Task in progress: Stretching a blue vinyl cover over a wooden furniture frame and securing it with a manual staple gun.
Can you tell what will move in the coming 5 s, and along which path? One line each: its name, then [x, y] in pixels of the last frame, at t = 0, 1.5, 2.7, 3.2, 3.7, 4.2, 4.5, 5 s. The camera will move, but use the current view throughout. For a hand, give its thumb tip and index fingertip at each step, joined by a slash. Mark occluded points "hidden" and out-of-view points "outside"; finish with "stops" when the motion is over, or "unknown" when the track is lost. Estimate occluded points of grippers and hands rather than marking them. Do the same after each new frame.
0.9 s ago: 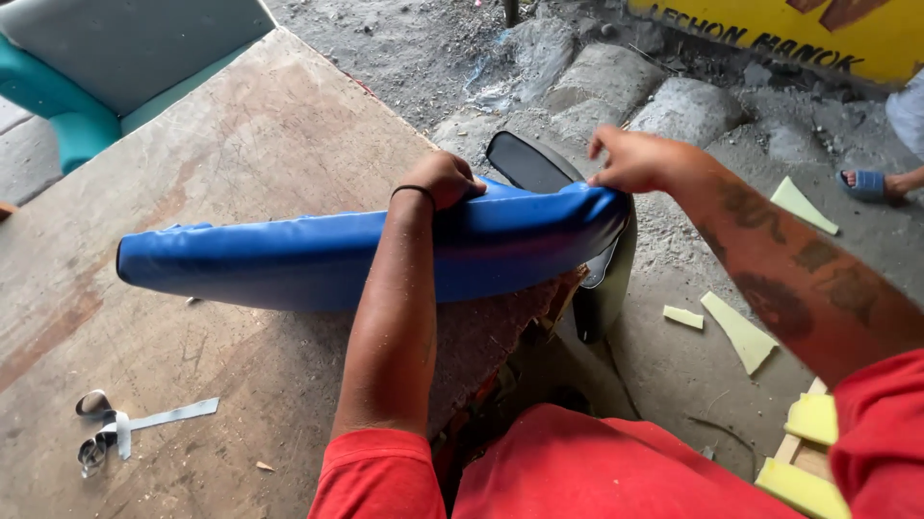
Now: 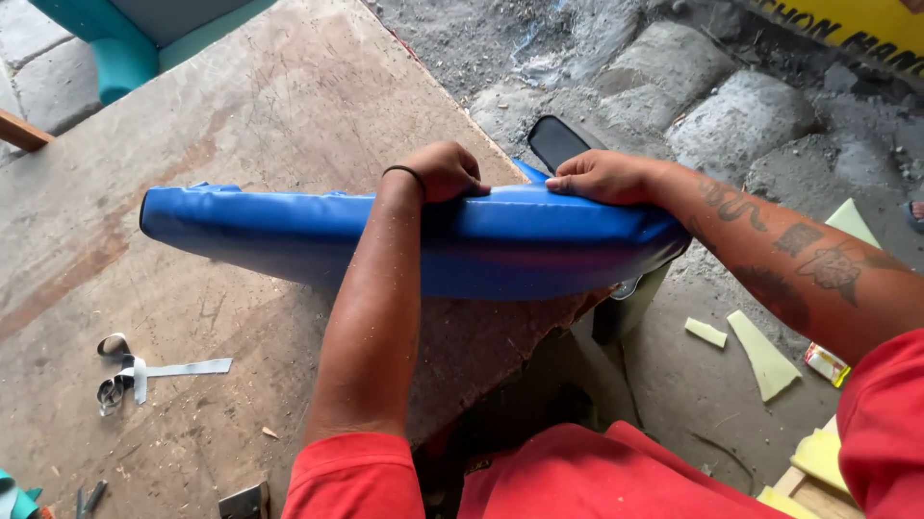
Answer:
wooden frame with blue vinyl cover: [419, 242] [423, 233] [430, 250] [444, 280] [441, 273] [440, 265] stops
metal staple gun: [244, 506] [244, 506] [244, 506] outside outside [358, 438] [373, 390] [374, 400]
left hand: [485, 188]/[480, 191] [531, 127]/[515, 124] [374, 254]/[362, 245] [296, 486]/[250, 490] [265, 509]/outside [369, 472]/[374, 441] [384, 407]/[361, 406] [360, 431]/[367, 414]
right hand: [546, 183]/[563, 200] [510, 179]/[534, 205] [512, 227]/[528, 250] [435, 369]/[457, 382] [439, 364]/[458, 377] [435, 367]/[453, 379] stops

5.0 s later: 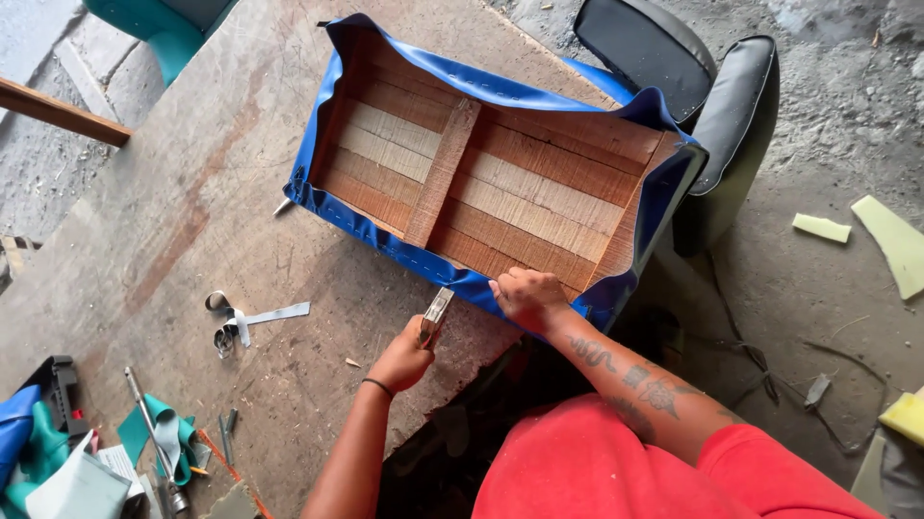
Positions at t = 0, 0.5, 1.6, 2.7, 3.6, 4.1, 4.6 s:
metal staple gun: [433, 320] [447, 318] [444, 322] [481, 338] [504, 353] [524, 359] [542, 361]
left hand: [428, 353]/[433, 337] [446, 344]/[445, 338] [439, 352]/[439, 339] [482, 360]/[480, 351] [509, 374]/[495, 366] [527, 376]/[511, 369] [526, 387]/[524, 379]

